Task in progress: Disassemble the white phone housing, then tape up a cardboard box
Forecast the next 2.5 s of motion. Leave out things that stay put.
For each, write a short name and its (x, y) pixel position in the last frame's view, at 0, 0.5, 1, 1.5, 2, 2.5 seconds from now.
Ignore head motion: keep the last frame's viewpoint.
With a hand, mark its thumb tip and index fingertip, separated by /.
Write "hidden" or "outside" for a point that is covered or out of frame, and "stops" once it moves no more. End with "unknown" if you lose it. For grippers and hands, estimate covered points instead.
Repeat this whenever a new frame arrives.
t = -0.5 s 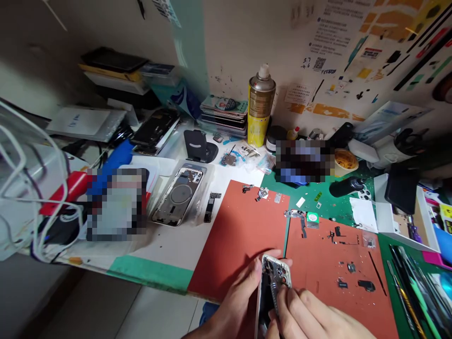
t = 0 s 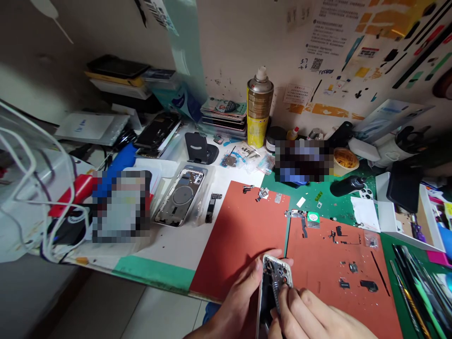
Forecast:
white phone housing: (275, 299) (257, 276) (254, 253) (254, 248) stops
silver screwdriver with red cap: hidden hidden (345, 271) (347, 281) (375, 303) (384, 328)
left hand: (259, 257)/(275, 252) (244, 236)/(249, 228) (249, 241)/(245, 218) (308, 258)/(310, 259) (318, 239)/(316, 252) (330, 225)/(322, 230)

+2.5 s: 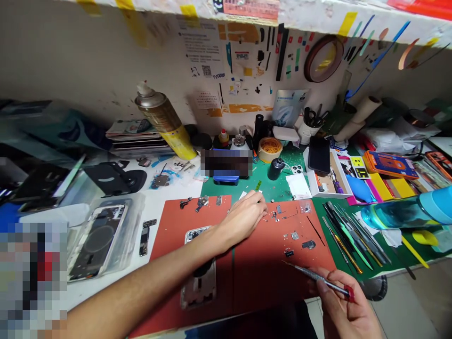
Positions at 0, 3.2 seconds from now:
silver screwdriver with red cap: (319, 279) (243, 286)
left hand: (267, 211)/(264, 218) (164, 319)/(172, 287)
right hand: (319, 287)/(326, 275) (217, 295)/(230, 279)

